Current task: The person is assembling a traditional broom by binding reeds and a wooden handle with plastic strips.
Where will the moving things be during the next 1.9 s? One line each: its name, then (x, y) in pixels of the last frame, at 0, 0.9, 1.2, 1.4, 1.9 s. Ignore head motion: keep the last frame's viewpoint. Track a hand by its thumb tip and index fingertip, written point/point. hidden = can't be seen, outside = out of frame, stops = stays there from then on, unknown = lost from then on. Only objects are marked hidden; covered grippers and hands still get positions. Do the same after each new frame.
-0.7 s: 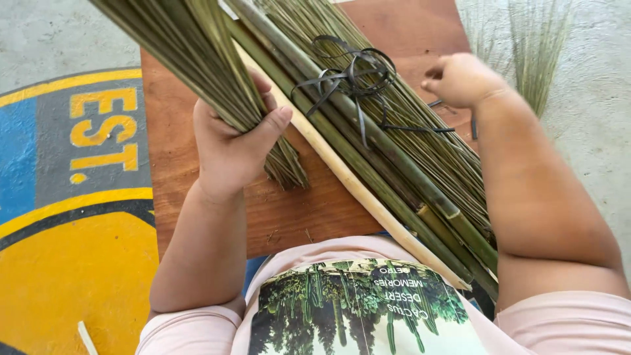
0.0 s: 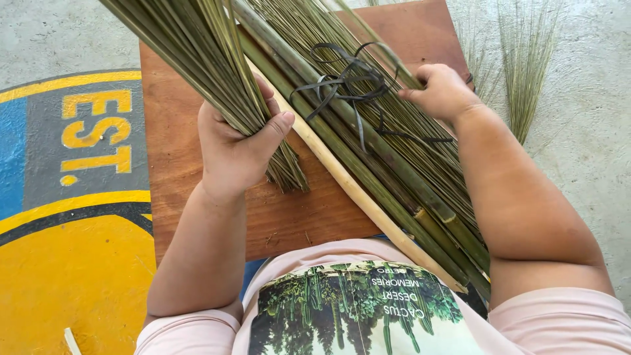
bundle of green reeds: (215, 71) (228, 68) (217, 74) (136, 95) (61, 204)
left hand: (288, 115)/(271, 96) (284, 101)/(264, 81) (277, 104)/(256, 83) (247, 127)/(221, 111) (168, 174)/(117, 171)
right hand: (399, 97)/(413, 89) (409, 102)/(410, 93) (394, 144)/(410, 122) (391, 176)/(409, 155) (410, 172)/(417, 157)

